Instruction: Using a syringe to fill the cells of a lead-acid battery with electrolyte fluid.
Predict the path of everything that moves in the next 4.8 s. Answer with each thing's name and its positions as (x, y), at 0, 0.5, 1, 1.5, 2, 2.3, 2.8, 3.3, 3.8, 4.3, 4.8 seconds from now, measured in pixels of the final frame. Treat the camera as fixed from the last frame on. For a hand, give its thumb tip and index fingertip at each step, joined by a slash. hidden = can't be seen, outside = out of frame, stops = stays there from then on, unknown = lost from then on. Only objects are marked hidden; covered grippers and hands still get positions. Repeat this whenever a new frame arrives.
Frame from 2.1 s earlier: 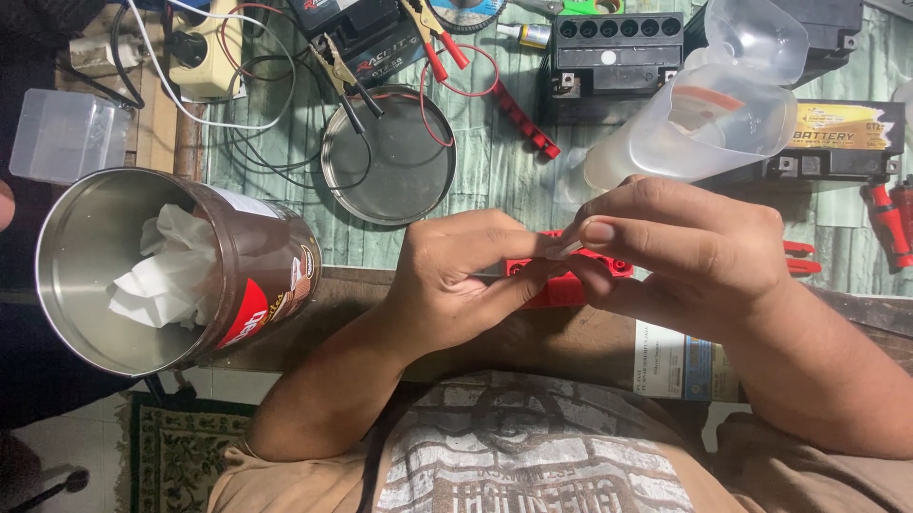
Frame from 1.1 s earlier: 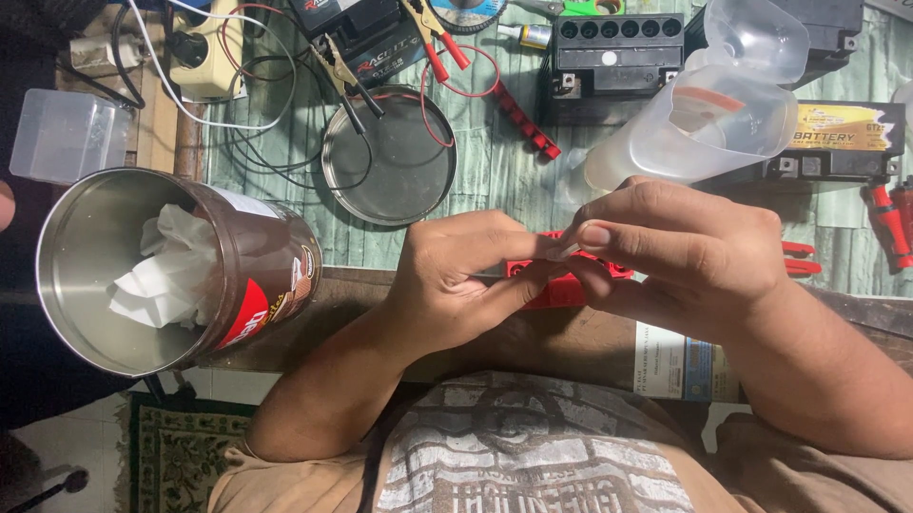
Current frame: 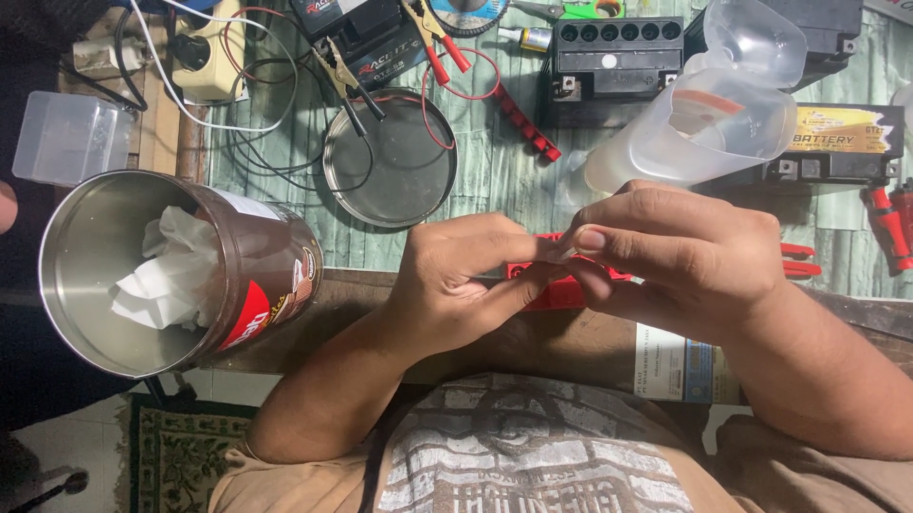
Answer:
right hand: (575, 278)/(588, 233) (574, 277)/(586, 235) (573, 276)/(585, 235) (571, 275)/(581, 241) (575, 270)/(581, 243) (575, 272)/(575, 244) (577, 272)/(577, 248) (577, 272)/(575, 248) (578, 276)/(570, 251) stops

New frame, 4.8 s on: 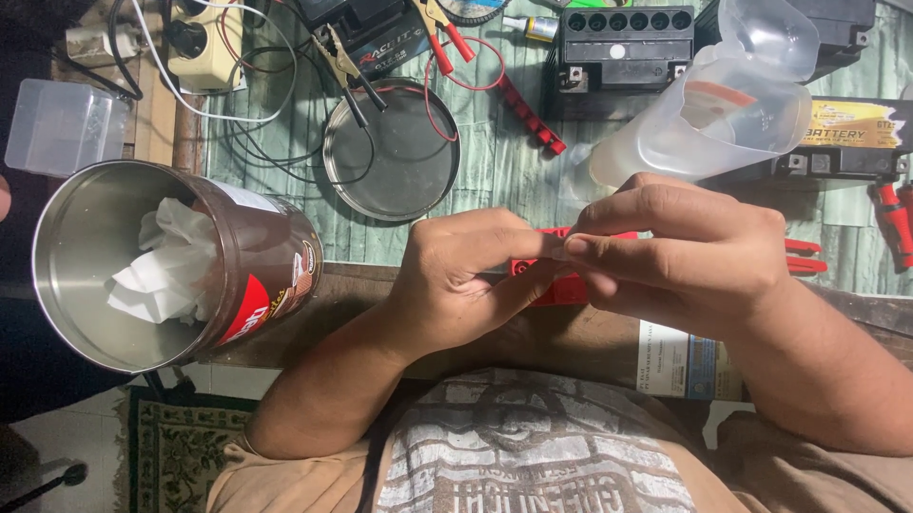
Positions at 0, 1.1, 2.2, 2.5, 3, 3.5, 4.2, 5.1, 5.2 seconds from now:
small clear syringe with white plunger: (558, 249) (556, 246) (867, 260) outside (830, 43) (800, 39) (802, 42) stops
left hand: (562, 266)/(571, 244) (563, 265)/(567, 249) (817, 261)/(872, 237) outside (805, 63)/(836, 22) (769, 71)/(774, 48) (754, 87)/(770, 50) (762, 92)/(776, 58) (762, 94)/(776, 60)
right hand: (586, 271)/(573, 248) (577, 272)/(572, 243) (828, 285)/(880, 230) outside (827, 45)/(873, 38) (808, 34)/(851, 40) (817, 13)/(872, 25) (809, 36)/(883, 14) (814, 32)/(883, 19)

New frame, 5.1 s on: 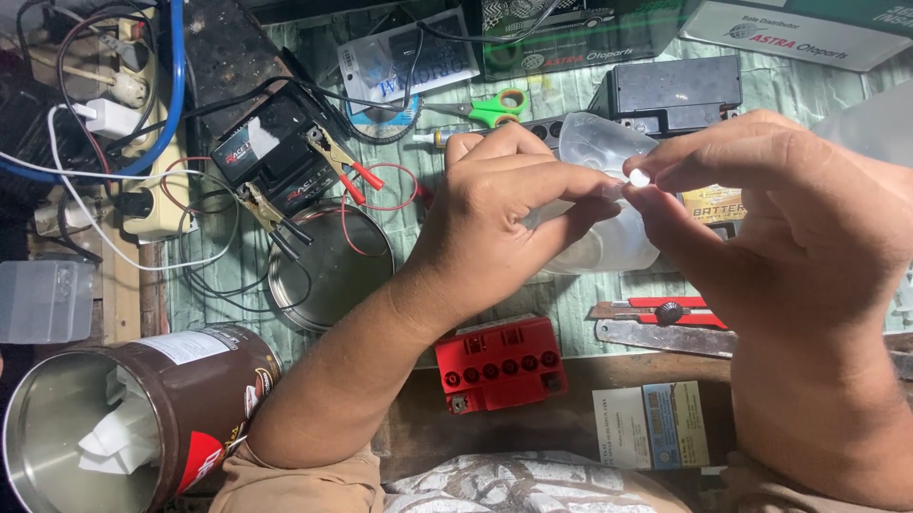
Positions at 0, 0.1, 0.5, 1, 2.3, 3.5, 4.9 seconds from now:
left hand: (614, 211)/(610, 189) (614, 213)/(610, 190) (615, 216)/(610, 192) (616, 213)/(610, 199) (615, 215)/(614, 201) (615, 215)/(613, 208) (609, 212)/(610, 201)
right hand: (621, 181)/(667, 169) (624, 177)/(667, 173) (626, 175)/(669, 174) (627, 183)/(673, 178) (634, 183)/(688, 195) (639, 186)/(700, 194) (619, 190)/(715, 131)

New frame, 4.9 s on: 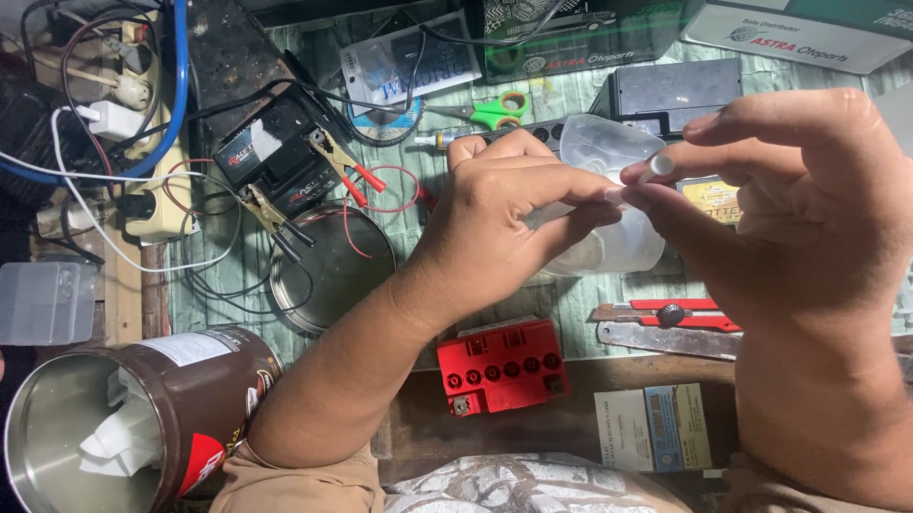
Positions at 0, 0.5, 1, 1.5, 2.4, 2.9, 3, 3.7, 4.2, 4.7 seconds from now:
small clear syringe with white plunger: (632, 185) (635, 186) (638, 188) (640, 189) (642, 190) (643, 189) (643, 189) (646, 189) (648, 188) (646, 172)
right hand: (622, 191)/(718, 133) (627, 190)/(723, 137) (627, 192)/(727, 139) (634, 183)/(727, 142) (635, 186)/(736, 140) (644, 186)/(734, 144) (641, 184)/(740, 145) (646, 184)/(741, 145) (648, 188)/(757, 146) (624, 210)/(722, 110)

